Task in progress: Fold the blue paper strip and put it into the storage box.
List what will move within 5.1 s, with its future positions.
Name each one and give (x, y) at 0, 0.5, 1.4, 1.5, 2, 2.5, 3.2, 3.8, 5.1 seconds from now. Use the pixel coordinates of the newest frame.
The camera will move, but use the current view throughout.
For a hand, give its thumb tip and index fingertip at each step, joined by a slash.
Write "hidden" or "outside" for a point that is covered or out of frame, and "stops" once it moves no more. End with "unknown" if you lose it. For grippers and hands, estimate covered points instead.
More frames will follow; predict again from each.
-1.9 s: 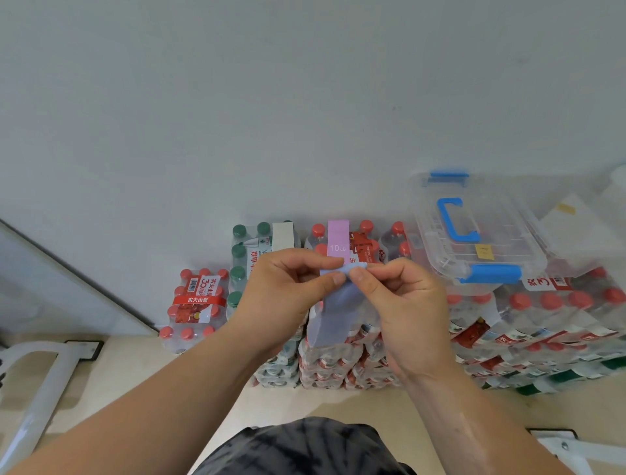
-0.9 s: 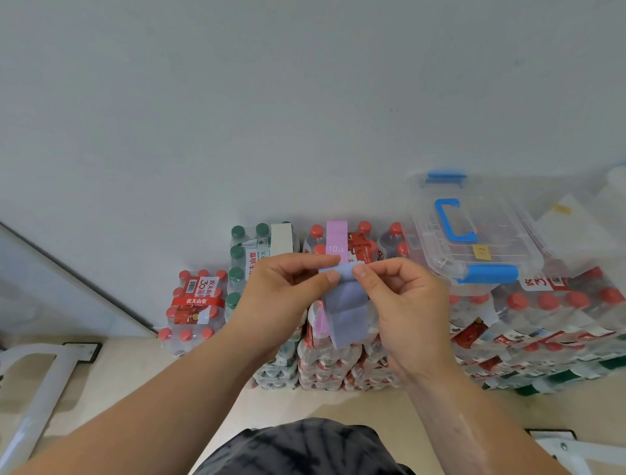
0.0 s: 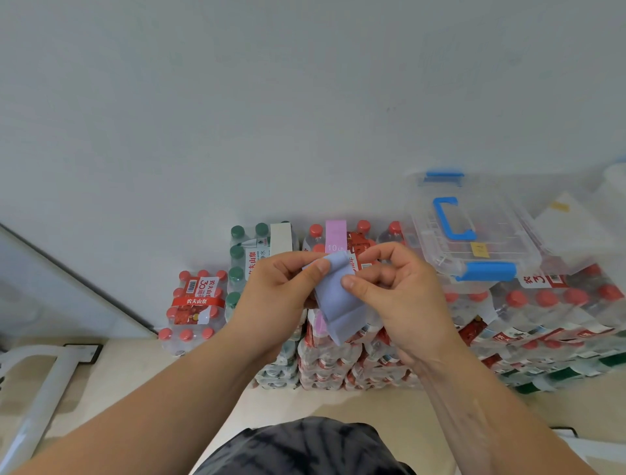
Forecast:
blue paper strip: (339, 294) (340, 290) (351, 301) (352, 301) (357, 311) (354, 308) (357, 301) (348, 301) (286, 292)
left hand: (322, 262)/(340, 259) (321, 255)/(331, 247) (334, 279)/(338, 262) (338, 279)/(341, 263) (344, 287)/(348, 275) (338, 289)/(342, 271) (337, 286)/(340, 261) (335, 281)/(337, 257) (279, 273)/(285, 264)
right hand: (344, 277)/(358, 259) (344, 279)/(344, 287) (348, 266)/(343, 281) (347, 266)/(343, 280) (351, 273)/(344, 280) (354, 273)/(358, 267) (364, 273)/(369, 267) (358, 274)/(363, 280) (300, 281)/(304, 283)

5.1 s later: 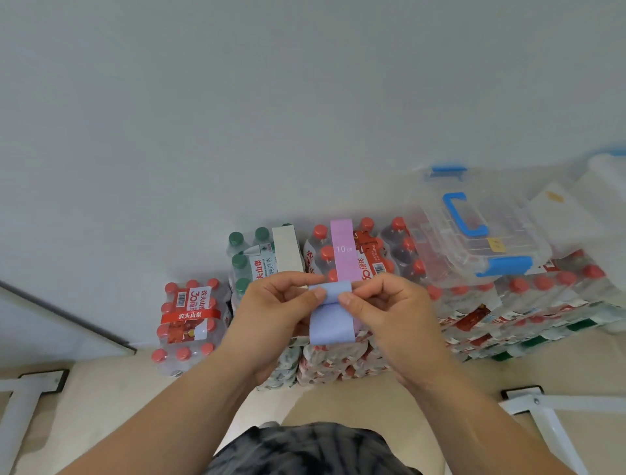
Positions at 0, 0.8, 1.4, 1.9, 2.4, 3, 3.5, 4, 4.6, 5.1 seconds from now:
blue paper strip: (331, 311) (292, 307) (390, 315) (595, 323) outside outside outside outside outside outside
left hand: (320, 291)/(325, 281) (287, 299)/(284, 287) (390, 316)/(392, 299) (580, 322)/(581, 305) outside outside outside outside outside outside
right hand: (342, 297)/(350, 300) (304, 301)/(305, 305) (403, 311)/(408, 317) (618, 328)/outside outside outside outside outside outside outside

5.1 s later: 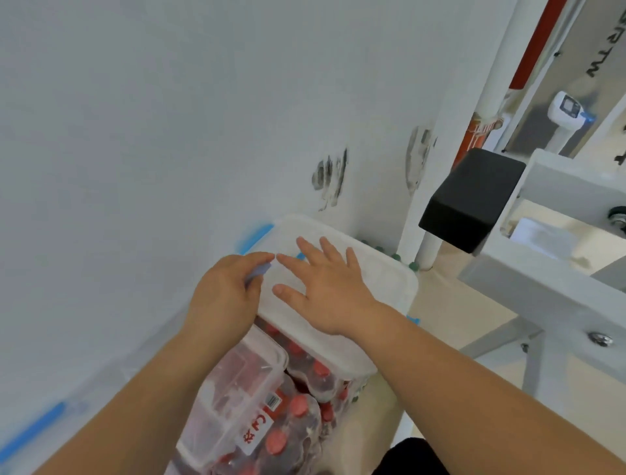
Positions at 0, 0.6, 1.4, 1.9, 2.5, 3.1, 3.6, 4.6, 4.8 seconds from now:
blue paper strip: (258, 271) (269, 288) (268, 279) (286, 274) (351, 328) (355, 331) (359, 306) (292, 398) (258, 415)
white storage box lid with blue handle: (333, 289) (333, 289) (333, 289) (333, 289) (325, 288) (331, 288) (335, 285) (206, 356) (154, 423)
left hand: (257, 274)/(272, 254) (268, 291)/(284, 269) (265, 282)/(277, 260) (278, 280)/(299, 260) (366, 383)/(360, 349) (361, 385)/(359, 354) (371, 360)/(366, 334) (320, 472)/(304, 441) outside/(271, 463)
right hand: (277, 284)/(281, 252) (309, 315)/(312, 275) (318, 287)/(327, 243) (363, 323)/(387, 284) (399, 321)/(408, 308) (390, 367)/(387, 349) (399, 367)/(390, 342) (339, 383)/(329, 340) (281, 389)/(275, 366)

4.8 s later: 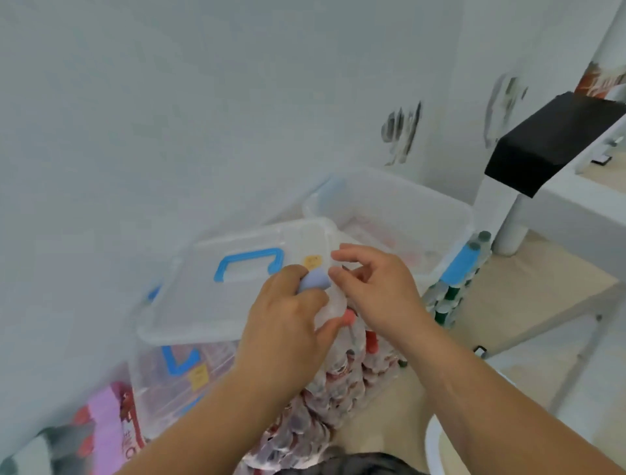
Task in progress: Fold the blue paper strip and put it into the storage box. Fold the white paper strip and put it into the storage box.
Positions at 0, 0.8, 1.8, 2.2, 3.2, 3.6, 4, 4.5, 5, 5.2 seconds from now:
blue paper strip: (314, 280) (250, 256) (351, 209) (338, 242) (329, 242) (330, 241) hidden hidden hidden hidden
white storage box lid with blue handle: (245, 279) (225, 308) (225, 308) (225, 308) (225, 308) (225, 308) (225, 308) (229, 306) (230, 302) (251, 275)
left hand: (336, 330)/(320, 312) (258, 266)/(250, 262) (330, 211)/(323, 203) (343, 228)/(317, 203) (341, 231)/(315, 201) (340, 229)/(315, 199) (299, 241)/(276, 202) (195, 312)/(174, 283) (190, 330)/(169, 293) (209, 304)/(191, 264)
right hand: (333, 267)/(330, 253) (272, 252)/(279, 251) (343, 208)/(358, 213) (329, 239)/(341, 241) (326, 243)/(335, 246) (327, 234)/(338, 238) (307, 173)/(314, 180) (257, 283)/(272, 255) (254, 275)/(279, 252) (285, 246)/(312, 223)

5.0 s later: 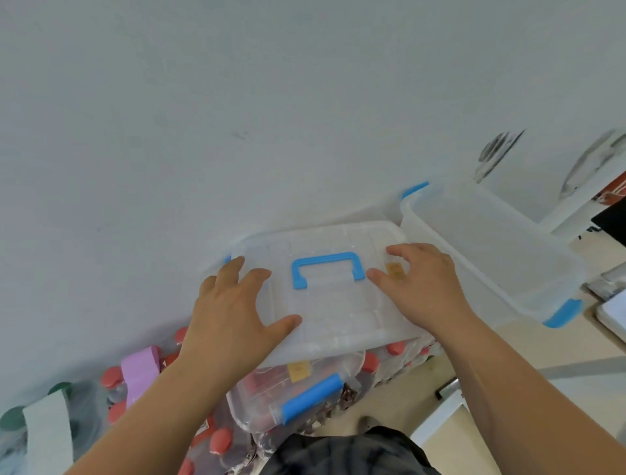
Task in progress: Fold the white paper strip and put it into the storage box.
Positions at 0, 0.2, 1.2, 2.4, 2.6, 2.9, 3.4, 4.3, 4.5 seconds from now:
white storage box lid with blue handle: (328, 291) (370, 269) (484, 244) (490, 237) (496, 241) (506, 248) stops
left hand: (300, 315)/(268, 266) (341, 294)/(311, 242) (472, 244)/(471, 195) (551, 334)/(561, 269) (563, 344)/(565, 272) (560, 285)/(535, 253) (443, 206)/(434, 186) (438, 187)/(435, 179) (430, 192)/(427, 176)
right hand: (367, 269)/(386, 249) (422, 248)/(441, 229) (554, 291)/(570, 273) (564, 286)/(584, 284) (573, 292)/(593, 294) (592, 283)/outside (459, 224)/(458, 200) (449, 211)/(449, 191) (447, 203)/(444, 184)

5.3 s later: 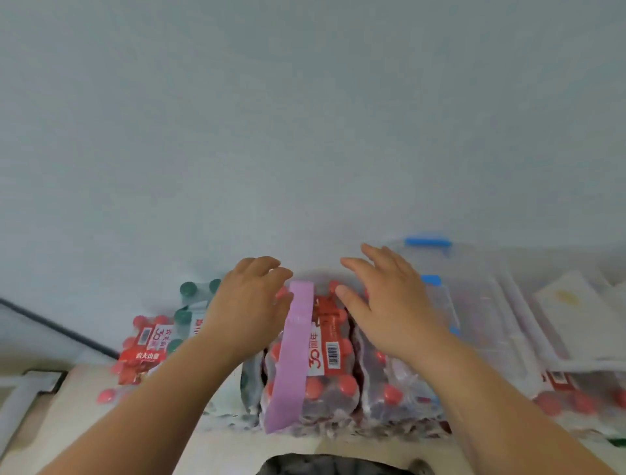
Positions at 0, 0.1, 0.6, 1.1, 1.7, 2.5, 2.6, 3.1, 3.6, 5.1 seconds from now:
white paper strip: (228, 392) (228, 392) (228, 392) (227, 340) (192, 357) (238, 412) (261, 418) (293, 474) outside outside
left hand: (284, 297)/(285, 279) (254, 301)/(255, 285) (224, 298)/(223, 286) (229, 298)/(230, 279) (205, 311)/(202, 312) (238, 376)/(239, 368) (258, 383)/(261, 375) (285, 429)/(292, 430) (235, 446)/(242, 444) (199, 447)/(200, 443)
right hand: (337, 282)/(341, 257) (303, 289)/(308, 261) (242, 304)/(245, 281) (248, 294)/(243, 287) (226, 310)/(224, 300) (255, 375)/(251, 377) (275, 378)/(274, 380) (310, 430)/(309, 432) (253, 445)/(250, 442) (217, 449)/(204, 449)

